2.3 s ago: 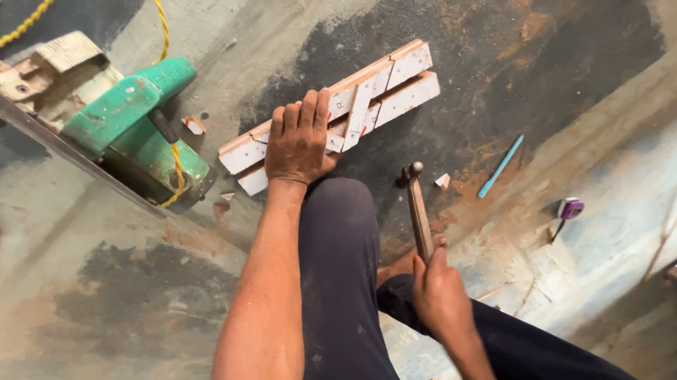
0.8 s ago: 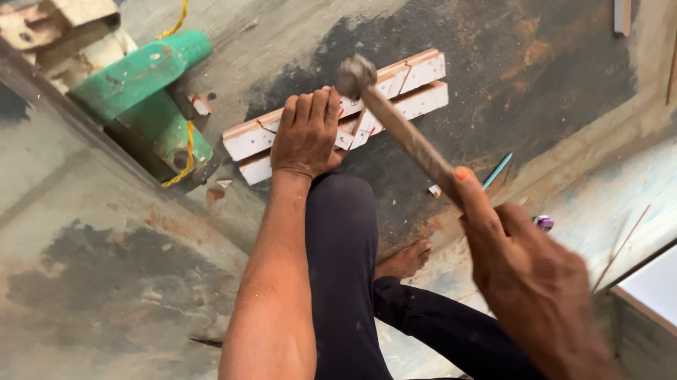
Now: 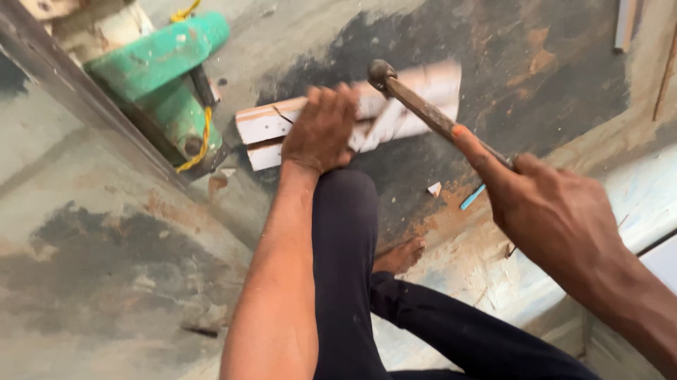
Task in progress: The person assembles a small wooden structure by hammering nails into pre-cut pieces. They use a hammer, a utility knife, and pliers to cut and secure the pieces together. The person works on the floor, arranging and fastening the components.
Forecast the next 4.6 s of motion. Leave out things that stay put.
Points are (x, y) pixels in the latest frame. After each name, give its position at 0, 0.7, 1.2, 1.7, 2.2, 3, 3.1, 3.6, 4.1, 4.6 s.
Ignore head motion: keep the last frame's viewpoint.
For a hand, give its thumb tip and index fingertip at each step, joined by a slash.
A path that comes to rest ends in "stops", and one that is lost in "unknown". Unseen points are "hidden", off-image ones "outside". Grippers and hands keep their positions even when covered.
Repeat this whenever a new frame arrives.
white slotted wooden jig: (351, 116) (374, 108) (377, 105) (376, 104) (376, 100) stops
wooden-handled ball-peen hammer: (428, 114) (561, 199) (576, 208) (574, 206) (559, 201) (554, 200) (555, 199) (548, 196) (545, 196) (541, 197)
left hand: (342, 146)/(345, 87) (372, 132)/(357, 82) (375, 126)/(360, 77) (376, 125)/(359, 77) (373, 125)/(360, 73) stops
right hand: (497, 190)/(475, 140) (431, 263)/(441, 224) (422, 273)/(435, 225) (423, 268)/(435, 219) (417, 270)/(430, 218) (415, 270)/(428, 216) (414, 271)/(428, 217) (414, 268)/(424, 215) stops

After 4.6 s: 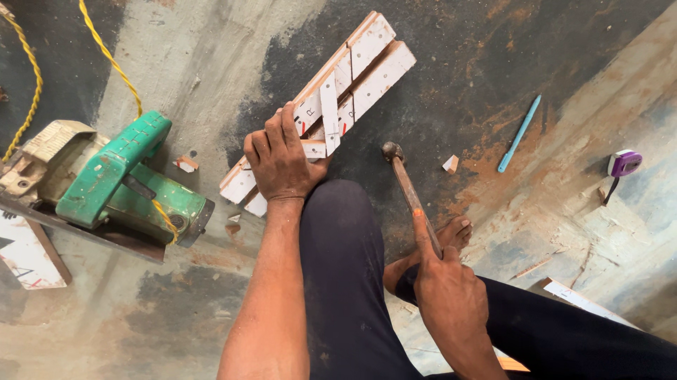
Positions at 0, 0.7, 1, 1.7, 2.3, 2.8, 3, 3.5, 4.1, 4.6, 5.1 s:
light blue pen: (519, 134) (519, 134) (519, 134) (520, 124) (462, 166) (389, 164) (381, 156) (379, 154) (379, 166) (383, 164) (378, 128)
right hand: (428, 268)/(423, 209) (427, 269)/(419, 210) (425, 267)/(415, 208) (503, 141)/(523, 142) (439, 166)/(447, 151) (368, 158)/(369, 137) (364, 159)/(366, 131) (364, 160)/(364, 130) (360, 170)/(357, 142) (365, 172)/(363, 146) (364, 123)/(360, 95)

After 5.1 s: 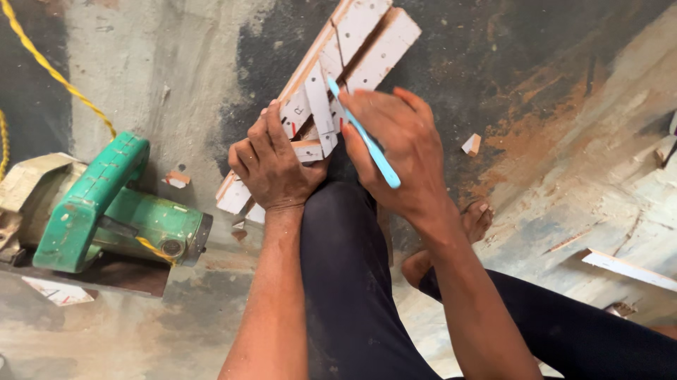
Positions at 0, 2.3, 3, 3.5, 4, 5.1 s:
white slotted wooden jig: (318, 106) hidden (342, 146) (331, 146) (335, 142) (338, 140)
light blue pen: (365, 134) (510, 232) (411, 174) (417, 178) (418, 171) (467, 185)
right hand: (351, 125)/(344, 91) (470, 199)/(478, 167) (396, 174)/(369, 147) (404, 170)/(375, 150) (403, 171)/(378, 146) (441, 183)/(419, 158)

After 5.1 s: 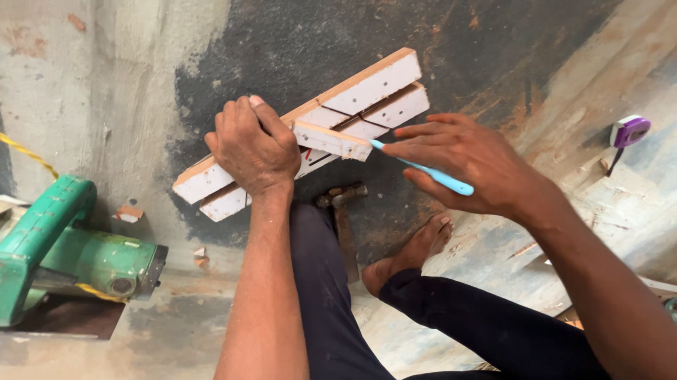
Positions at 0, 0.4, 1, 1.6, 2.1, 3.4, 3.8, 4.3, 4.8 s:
white slotted wooden jig: (304, 135) (302, 138) (302, 136) (277, 113) (267, 116) (273, 128) (284, 133) stops
light blue pen: (423, 169) (436, 186) (457, 139) hidden hidden (439, 165) stops
left hand: (256, 102)/(267, 121) (257, 102)/(266, 121) (255, 103)/(267, 123) (236, 79)/(248, 97) (235, 83)/(245, 100) (220, 85)/(232, 95) (229, 88)/(248, 98) stops
right hand: (403, 172)/(382, 148) (416, 188)/(411, 165) (430, 157)/(454, 151) (336, 80)/(364, 78) outside/(372, 8) outside outside/(388, 2) outside/(384, 1) outside/(382, 0)

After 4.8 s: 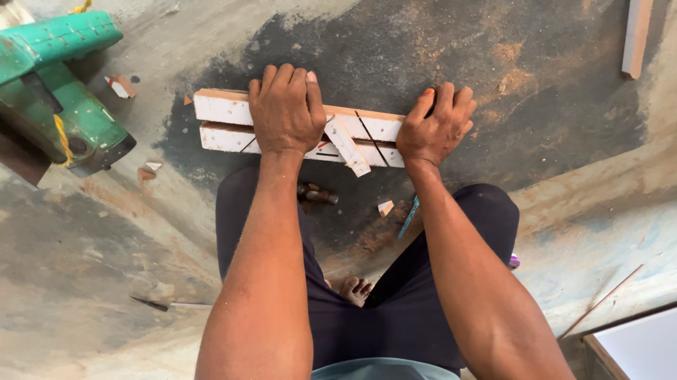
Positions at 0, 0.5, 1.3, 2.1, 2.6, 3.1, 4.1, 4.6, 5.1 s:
white slotted wooden jig: (313, 132) (314, 131) (313, 130) (312, 129) (315, 125) (311, 119) (322, 50) stops
wooden-handled ball-peen hammer: (313, 198) (313, 198) (313, 198) (313, 198) (313, 198) (313, 198) (313, 198) (313, 198) (290, 171)
small dark metal chisel: (150, 304) (150, 304) (150, 304) (150, 304) (150, 304) hidden hidden hidden (101, 288)
left hand: (309, 76)/(308, 92) (309, 75)/(309, 91) (309, 74)/(309, 88) (308, 72)/(305, 84) (309, 72)/(306, 82) (301, 59)/(288, 77) (224, 268)/(215, 266) (180, 257)/(176, 259) (111, 260)/(112, 261)
right hand: (427, 94)/(429, 100) (427, 92)/(428, 99) (429, 90)/(430, 98) (429, 83)/(435, 85) (432, 81)/(436, 84) (463, 109)/(453, 108) (335, 111)/(340, 101) (313, 139)/(329, 139) (293, 164)/(301, 153)

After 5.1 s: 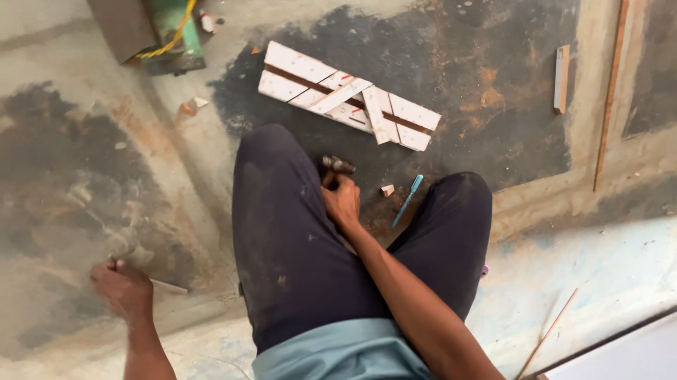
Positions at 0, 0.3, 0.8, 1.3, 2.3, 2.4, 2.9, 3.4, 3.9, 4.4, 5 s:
wooden-handled ball-peen hammer: (333, 175) (375, 174) (487, 159) (511, 165) (493, 115) (493, 113) (491, 110) (487, 115) (484, 119) (501, 104) (460, 107)
small dark metal chisel: (113, 264) (166, 232) (396, 64) (398, 95) (458, 61) (451, 62) (449, 62) (447, 63) (446, 63) (440, 65) (435, 63)
left hand: (118, 258)/(115, 263) (142, 213)/(142, 207) (366, 104)/(367, 86) (372, 119)/(366, 111) (420, 96)/(418, 86) (415, 97)/(412, 89) (373, 58)/(374, 63) unknown
right hand: (328, 186)/(332, 185) (365, 173)/(362, 165) (459, 168)/(457, 179) (480, 161)/(474, 172) (470, 128)/(468, 137) (469, 127)/(468, 136) (469, 124)/(468, 133) (467, 127)/(466, 135) (468, 129)/(467, 137) (485, 121)/(481, 133) (456, 121)/(457, 133)

